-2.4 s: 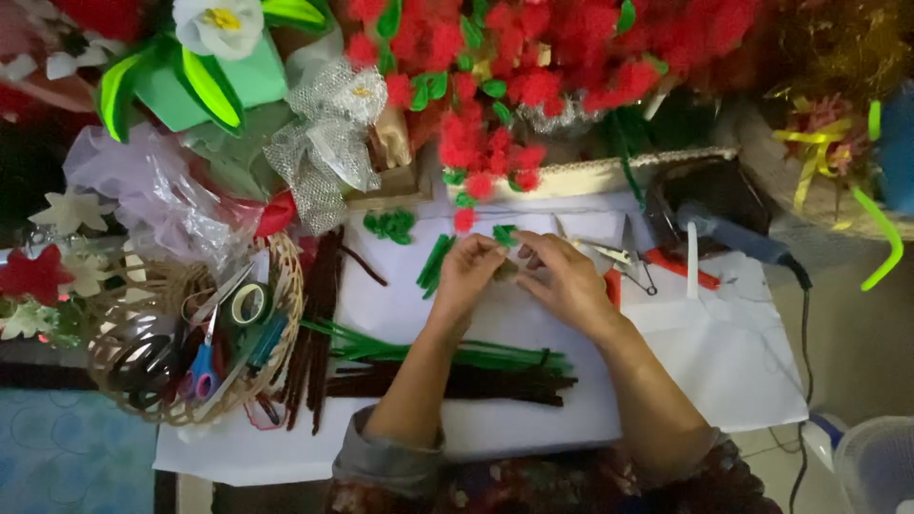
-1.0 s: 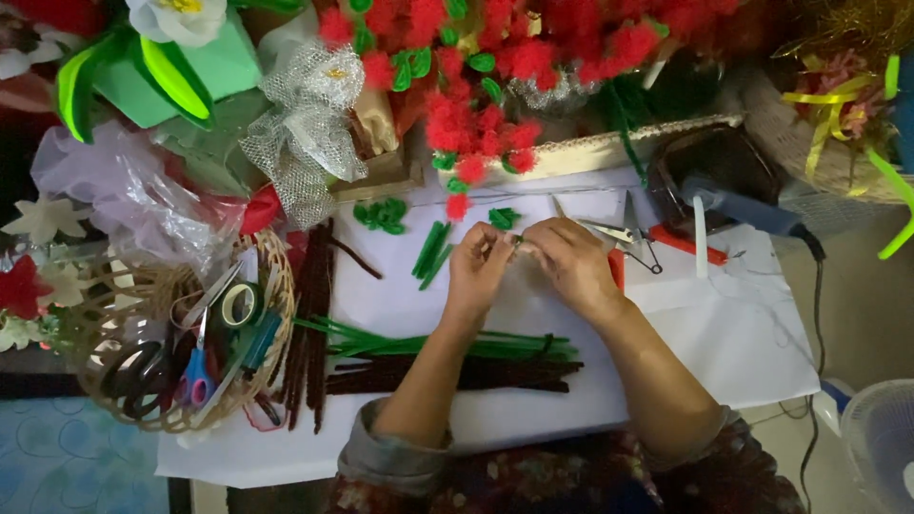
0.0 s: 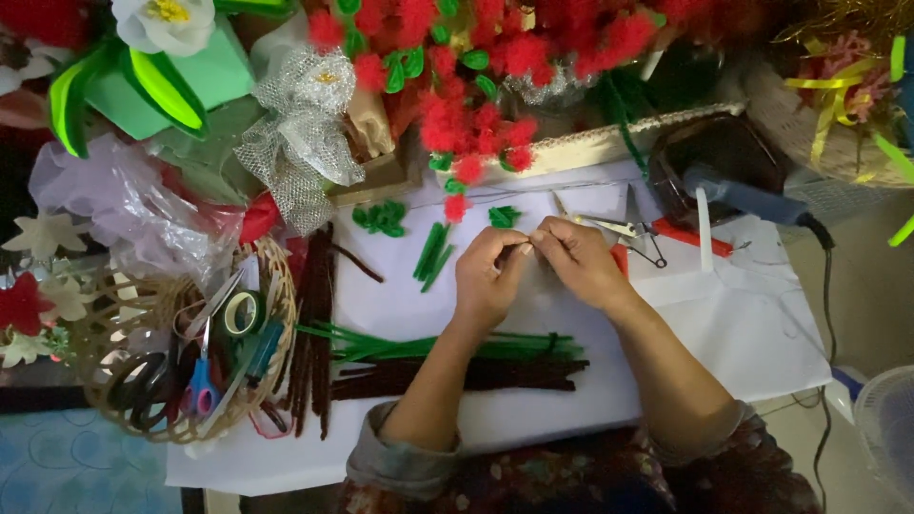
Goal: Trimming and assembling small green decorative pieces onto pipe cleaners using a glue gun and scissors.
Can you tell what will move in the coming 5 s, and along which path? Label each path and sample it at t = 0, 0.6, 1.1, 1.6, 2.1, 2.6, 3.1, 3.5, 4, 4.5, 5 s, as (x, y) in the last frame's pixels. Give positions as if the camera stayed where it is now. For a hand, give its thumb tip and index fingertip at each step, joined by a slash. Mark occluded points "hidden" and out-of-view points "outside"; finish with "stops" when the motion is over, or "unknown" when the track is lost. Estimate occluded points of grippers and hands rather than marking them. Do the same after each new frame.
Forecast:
left hand: (526, 245)/(529, 242) (517, 238)/(518, 240) (518, 243)/(519, 244) (507, 237)/(504, 234) (521, 240)/(519, 242) (518, 240)/(517, 236) (521, 248)/(525, 250) (521, 248)/(525, 246) (514, 242)/(514, 243) stops
right hand: (536, 230)/(539, 251) (530, 236)/(529, 230) (533, 233)/(530, 241) (555, 236)/(554, 254) (528, 237)/(528, 234) (539, 225)/(542, 232) (536, 232)/(536, 239) (536, 232)/(536, 240) (538, 223)/(528, 224) (530, 235)/(533, 231) (531, 236)/(534, 227)

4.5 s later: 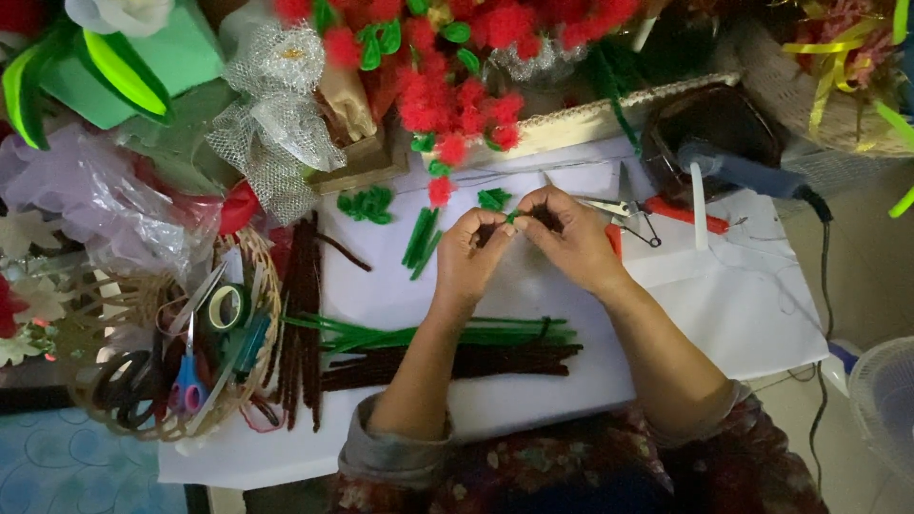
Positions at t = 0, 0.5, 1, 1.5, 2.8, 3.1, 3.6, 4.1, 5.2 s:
short green pipe cleaner piece: (511, 217) (512, 223) (503, 219) (497, 214) (506, 226) (518, 230) (523, 235) stops
blue-grey hot glue gun: (745, 173) (745, 173) (745, 173) (745, 173) (750, 157) (761, 196) (611, 265) (598, 266) (592, 267)
left hand: (511, 229)/(509, 227) (504, 226)/(506, 222) (492, 224)/(492, 214) (485, 219)/(489, 218) (493, 223)/(497, 226) (504, 231)/(511, 222) (506, 231)/(514, 227) (509, 231)/(516, 226) (515, 236)/(517, 231)
right hand: (519, 217)/(523, 214) (521, 218)/(524, 209) (517, 221)/(521, 208) (644, 488)/(627, 460) (739, 176)/(747, 168) (745, 237)/(772, 189) (607, 308)/(627, 272) (594, 302)/(616, 276) (592, 303)/(617, 278)

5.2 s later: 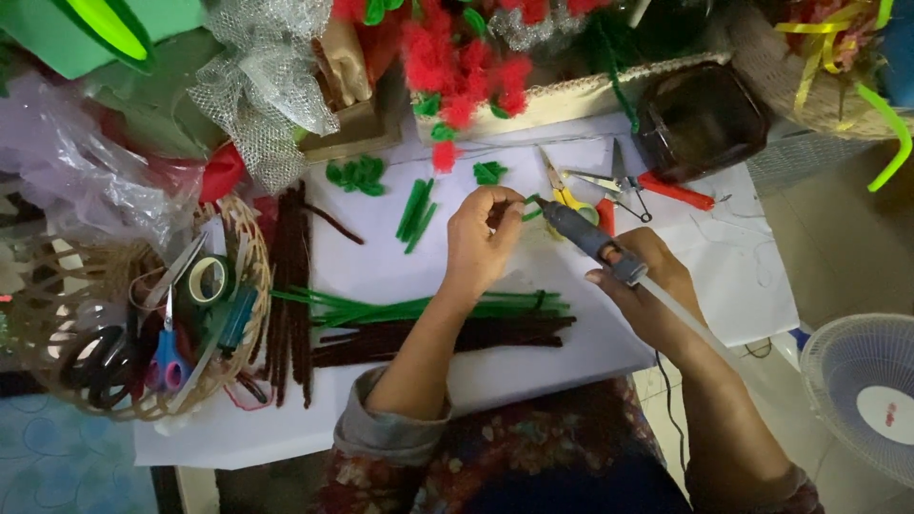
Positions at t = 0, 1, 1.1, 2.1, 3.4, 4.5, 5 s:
short green pipe cleaner piece: (528, 210) (526, 207) (526, 207) (525, 207) (505, 201) (514, 198) (514, 197)
blue-grey hot glue gun: (591, 240) (589, 237) (588, 236) (586, 237) (624, 234) (565, 250) (570, 251)
left hand: (517, 208)/(518, 202) (511, 206)/(514, 200) (511, 207)/(514, 200) (513, 205)/(514, 201) (501, 201)/(494, 200) (509, 199)/(504, 199) (506, 196)/(501, 195)
right hand: (592, 275)/(616, 250) (587, 270)/(612, 249) (585, 272)/(612, 248) (587, 272)/(614, 247) (597, 268)/(625, 248) (571, 279)/(592, 263) (572, 281)/(596, 264)

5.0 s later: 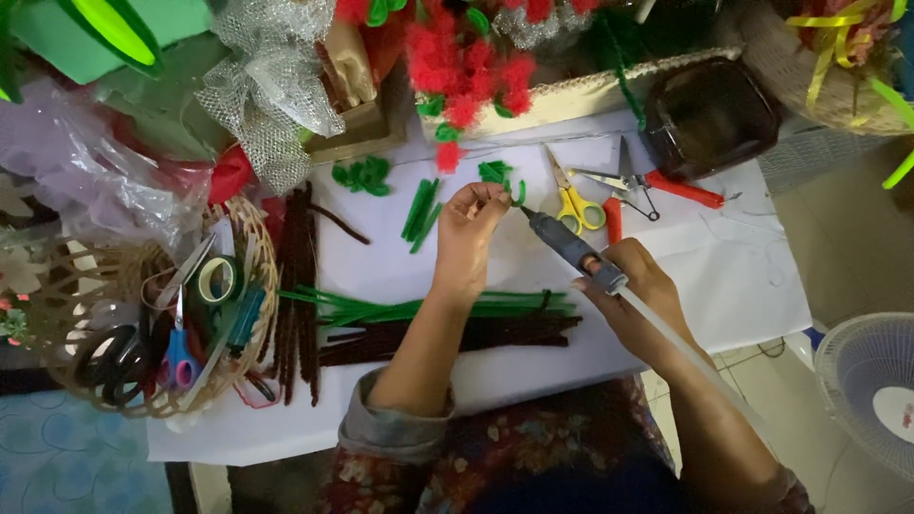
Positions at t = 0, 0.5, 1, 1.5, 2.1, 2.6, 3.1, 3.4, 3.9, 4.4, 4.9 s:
blue-grey hot glue gun: (574, 250) (575, 249) (572, 249) (582, 249) (749, 143) (739, 133) (750, 145) stops
left hand: (509, 195)/(504, 194) (516, 200)/(509, 196) (517, 200)/(512, 198) (512, 201)/(507, 199) (508, 204)/(507, 203) (511, 206)/(510, 202) (505, 207)/(503, 203) (514, 211)/(508, 203) (515, 204)/(512, 201) (515, 210)/(518, 201) (513, 211)/(518, 205)
right hand: (576, 280)/(600, 263) (578, 280)/(601, 261) (575, 280)/(599, 261) (587, 277)/(609, 256) (734, 162)/(744, 140) (740, 148)/(733, 148) (753, 248)/(753, 238) (553, 231)/(559, 220) (534, 206)/(530, 203) stops

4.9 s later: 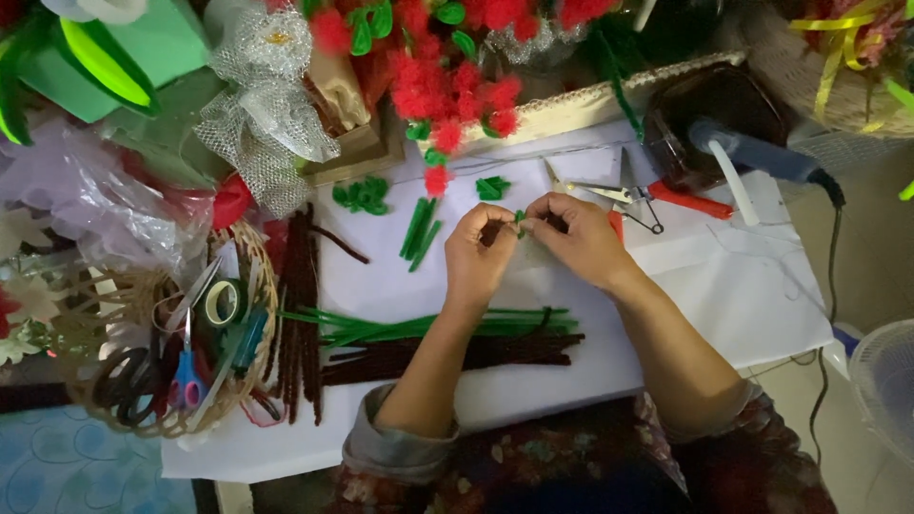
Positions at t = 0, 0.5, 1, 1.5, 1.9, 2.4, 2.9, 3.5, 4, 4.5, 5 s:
short green pipe cleaner piece: (520, 223) (515, 222) (515, 220) (513, 218) (513, 218) (509, 218) (512, 220) (525, 224) (524, 226) (543, 209) (523, 219)
left hand: (510, 228)/(514, 223) (505, 230)/(508, 226) (508, 230)/(510, 225) (507, 226)/(510, 223) (508, 227)/(508, 223) (505, 228)/(505, 226) (503, 223)/(504, 222) (516, 229)/(514, 225) (514, 231)/(512, 227) (493, 210)/(497, 233) (508, 219)/(510, 219)
right hand: (531, 225)/(528, 224) (529, 229)/(524, 227) (526, 223)/(523, 218) (522, 218)/(520, 217) (522, 226)/(522, 220) (524, 224)/(520, 220) (534, 206)/(522, 215) (538, 215)/(533, 215) (539, 235)/(533, 225) (554, 211)/(557, 209) (538, 210)/(534, 216)

